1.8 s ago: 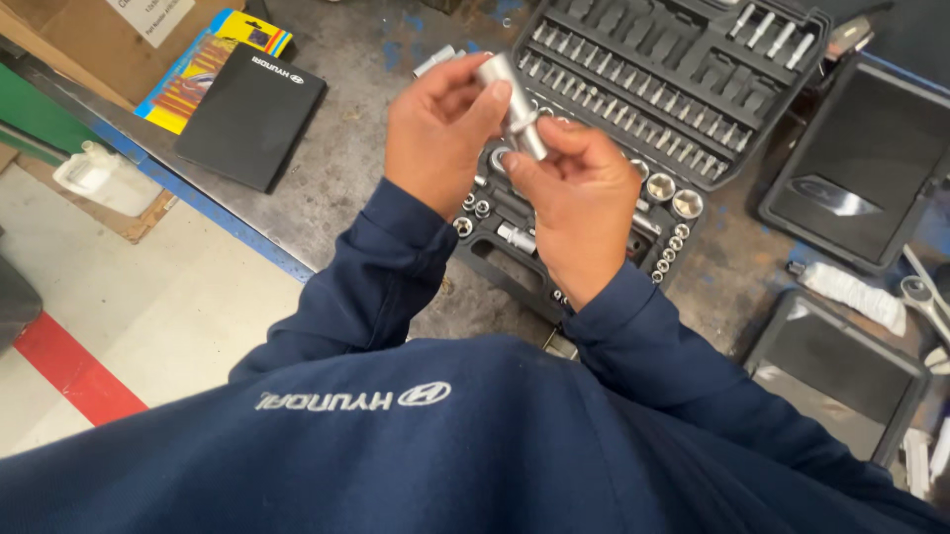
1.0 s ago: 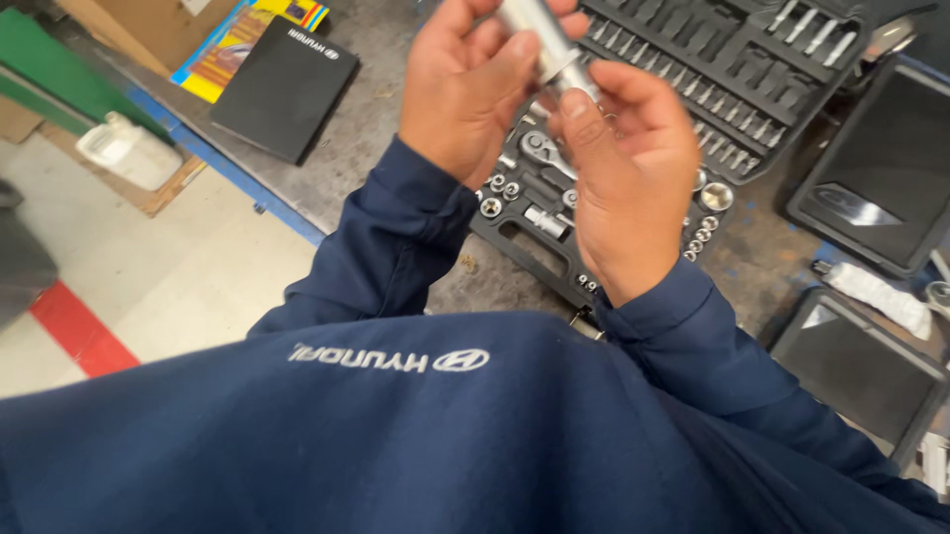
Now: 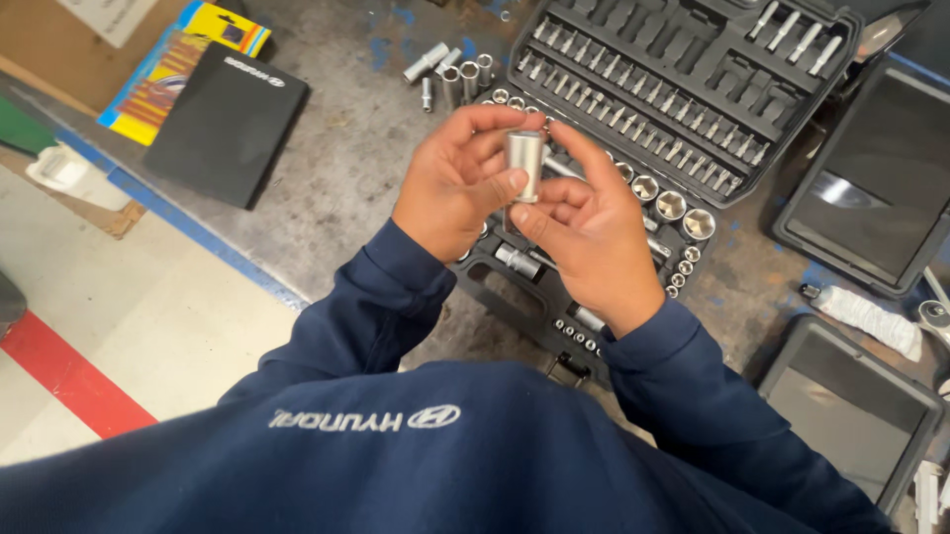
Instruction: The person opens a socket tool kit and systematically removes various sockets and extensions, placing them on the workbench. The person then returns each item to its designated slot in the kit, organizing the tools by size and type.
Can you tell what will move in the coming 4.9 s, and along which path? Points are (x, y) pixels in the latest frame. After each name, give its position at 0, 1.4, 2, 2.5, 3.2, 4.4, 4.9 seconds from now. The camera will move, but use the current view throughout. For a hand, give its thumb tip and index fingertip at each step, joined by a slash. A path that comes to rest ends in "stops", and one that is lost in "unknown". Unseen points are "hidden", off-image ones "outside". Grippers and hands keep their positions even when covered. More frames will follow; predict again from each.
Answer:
large chrome deep socket: (524, 163) outside outside outside stops
chrome deep socket: (469, 80) (469, 80) (469, 80) (466, 75) (484, 33) (550, 58) (568, 108)
chrome deep socket: (451, 86) (451, 86) (451, 86) (448, 85) (435, 144) (507, 188) (518, 216)
left hand: (519, 179)/(521, 119) (585, 116)/(578, 79) (585, 117)/(578, 84) (455, 85)/(440, 45) (413, 64)/(439, 80) (523, 102)/(530, 98) (548, 138)/(546, 127)
right hand: (521, 213)/(550, 132) outside outside (472, 72)/(458, 36) (509, 17)/outside (569, 52)/outside (575, 103)/(579, 85)

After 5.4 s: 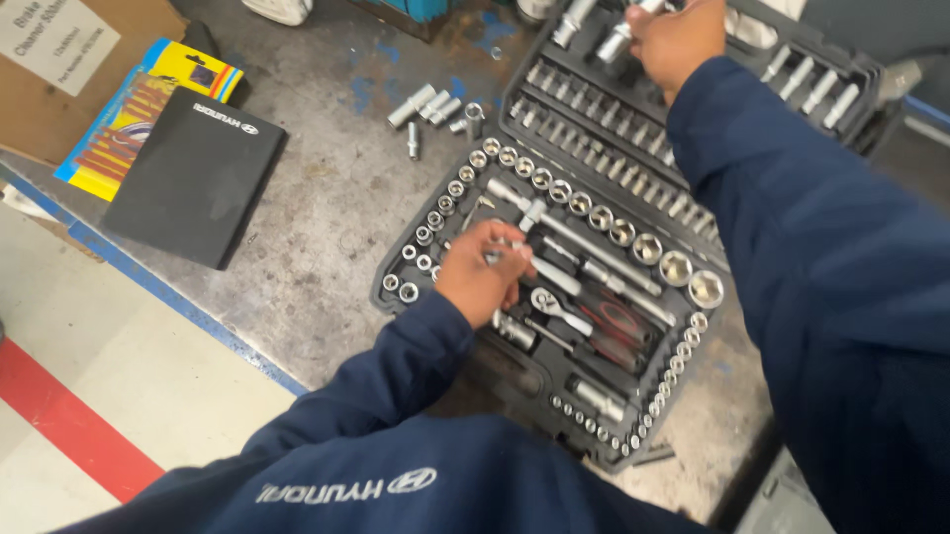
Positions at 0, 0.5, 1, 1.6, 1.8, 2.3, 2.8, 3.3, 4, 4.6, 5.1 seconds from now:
chrome deep socket: (628, 30) (615, 27) (589, 4) (600, 19) (606, 18) (605, 33) stops
chrome deep socket: (500, 255) (504, 268) (514, 268) (512, 281) (518, 300) (579, 162) (608, 161) (545, 149) (528, 202) (653, 48) (635, 40)
left hand: (530, 252)/(525, 240) (532, 262)/(528, 256) (544, 271)/(541, 264) (545, 267)/(542, 262) (542, 248)/(540, 247) (557, 128)/(567, 122) (570, 157)/(573, 133) (496, 153)/(521, 92) (523, 223)/(536, 178) (550, 264)/(541, 223) (550, 270)/(541, 230)
right hand: (629, 13)/(650, 3) (603, 23)/(626, 2) (577, 14)/outside (588, 16)/outside (594, 24)/outside (591, 196)/(578, 171) (628, 213)/(646, 173) (570, 275)/(593, 221) (528, 285)/(556, 231) (638, 63)/(674, 6) (622, 57)/(660, 7)

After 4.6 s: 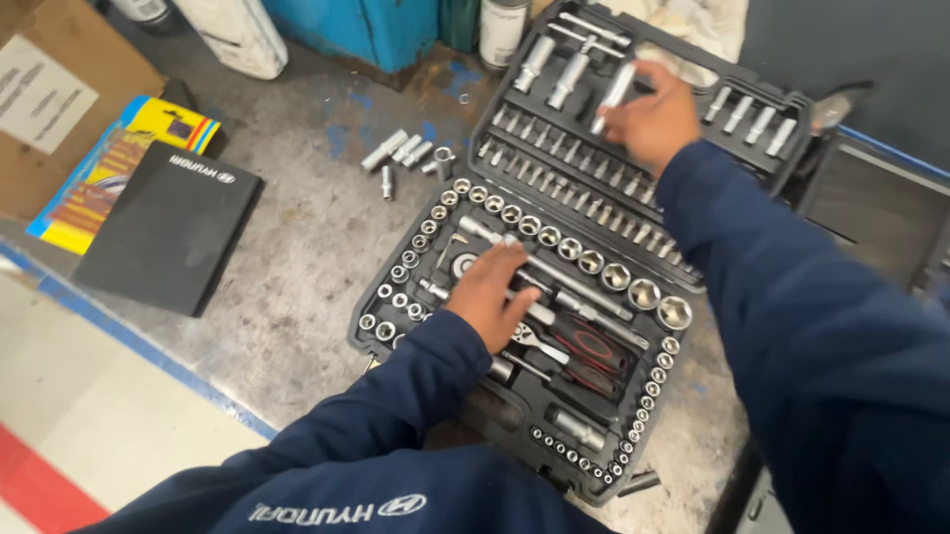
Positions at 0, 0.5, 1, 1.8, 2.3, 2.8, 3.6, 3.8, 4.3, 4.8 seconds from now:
chrome deep socket: (613, 96) (597, 89) (593, 96) (606, 94) stops
small slim chrome socket: (387, 182) (387, 182) (387, 182) (391, 172) (405, 149) (492, 210) (501, 224) (508, 225) (577, 279) (651, 260)
left hand: (532, 287)/(522, 249) (533, 293)/(522, 256) (530, 298)/(521, 261) (407, 186)/(389, 174) (406, 172)/(413, 171) (450, 231)/(467, 220) (453, 295)/(460, 274) (462, 297)/(467, 275) (560, 324)/(568, 305) (654, 293)/(645, 283)
right hand: (601, 109)/(628, 62) (587, 104)/(617, 63) (582, 113)/(614, 88) (538, 139)/(549, 119) (503, 191)/(497, 170) (511, 217)/(484, 188) (522, 261)/(496, 230) (531, 268)/(510, 238) (620, 299)/(602, 275) (677, 280)/(681, 251)

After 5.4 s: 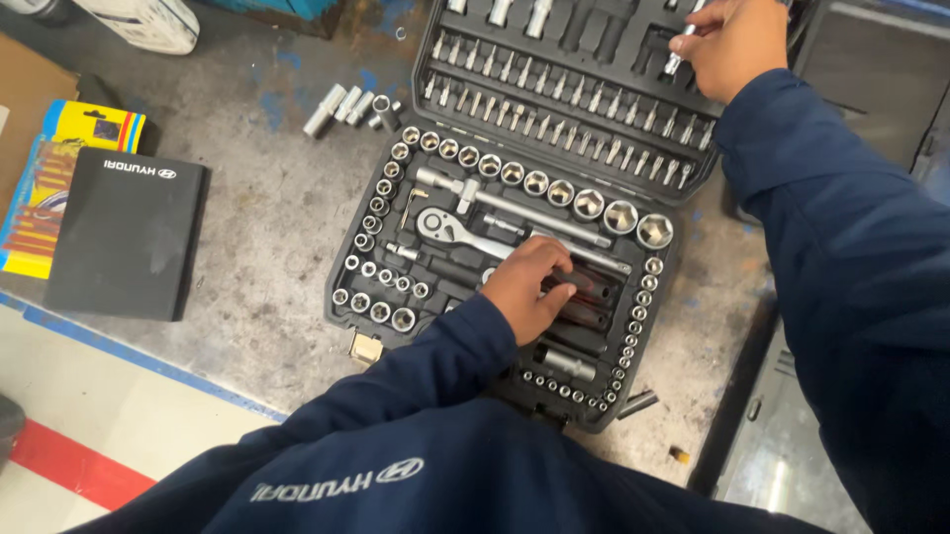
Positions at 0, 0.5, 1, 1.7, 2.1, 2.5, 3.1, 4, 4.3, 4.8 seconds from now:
small slim chrome socket: (683, 42) (666, 68) (667, 64) (658, 64) stops
medium chrome deep socket: (384, 111) (384, 111) (384, 111) (343, 113) (378, 228) (327, 327) (433, 301) (686, 132) (756, 32) (652, 34)
left hand: (569, 299)/(562, 280) (551, 301)/(550, 280) (529, 280)/(525, 261) (327, 120)/(317, 100) (333, 267)/(304, 221) (260, 386)/(226, 318) (408, 347)/(367, 295) (574, 323)/(569, 284) (565, 330)/(564, 293) (558, 332)/(560, 297)
right hand: (670, 58)/(685, 37) (649, 67)/(668, 43) (655, 79)/(672, 53) (539, 212)/(536, 191) (429, 322)/(427, 267) (391, 505)/(401, 420) (509, 447)/(497, 388) (690, 152)/(707, 101) (743, 54)/outside (648, 36)/outside

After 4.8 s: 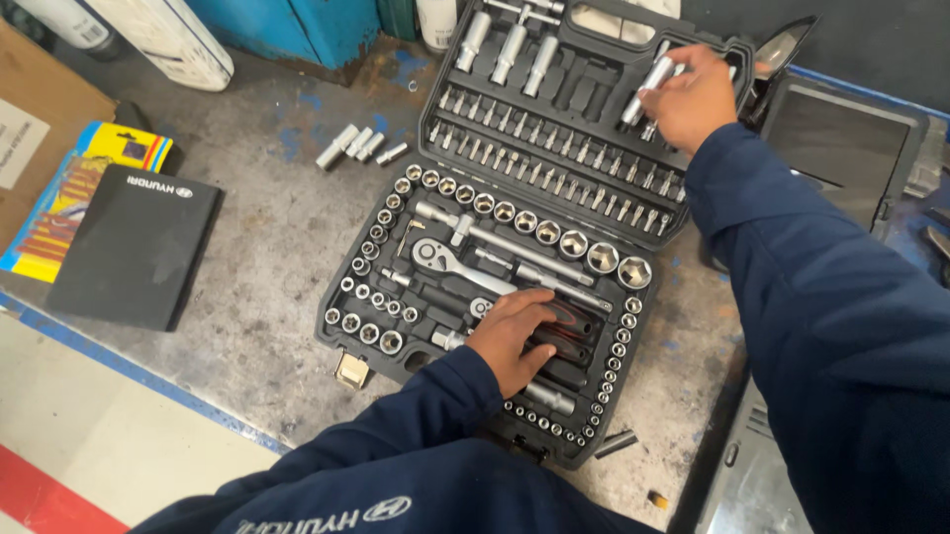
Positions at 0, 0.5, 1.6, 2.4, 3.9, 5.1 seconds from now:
medium chrome deep socket: (647, 90) (599, 69) (579, 63) (566, 68) stops
right hand: (643, 91)/(665, 58) (600, 68)/(618, 38) (587, 57)/(607, 29) (561, 69)/(578, 48) (555, 102)/(581, 54) (555, 71)/(583, 44)

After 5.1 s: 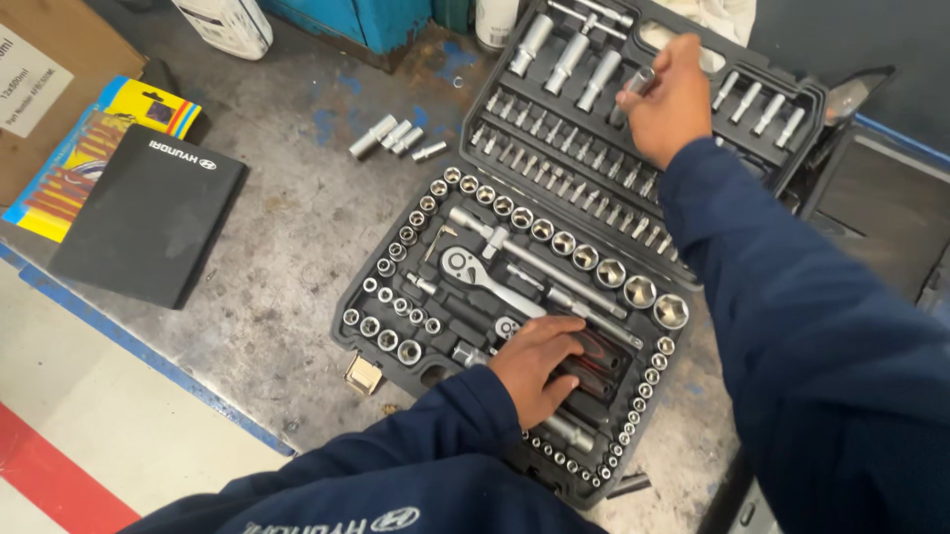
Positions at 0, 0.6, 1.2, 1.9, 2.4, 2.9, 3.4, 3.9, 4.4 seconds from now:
medium chrome deep socket: (635, 92) (660, 86) (630, 93) (631, 97) (624, 85) (631, 99) (635, 107) (627, 79) (629, 104)
right hand: (620, 89)/(656, 64) (667, 51)/(661, 44) (619, 82)/(648, 66) (614, 101)/(652, 61) (639, 90)/(646, 92) (638, 88)/(665, 92) stops

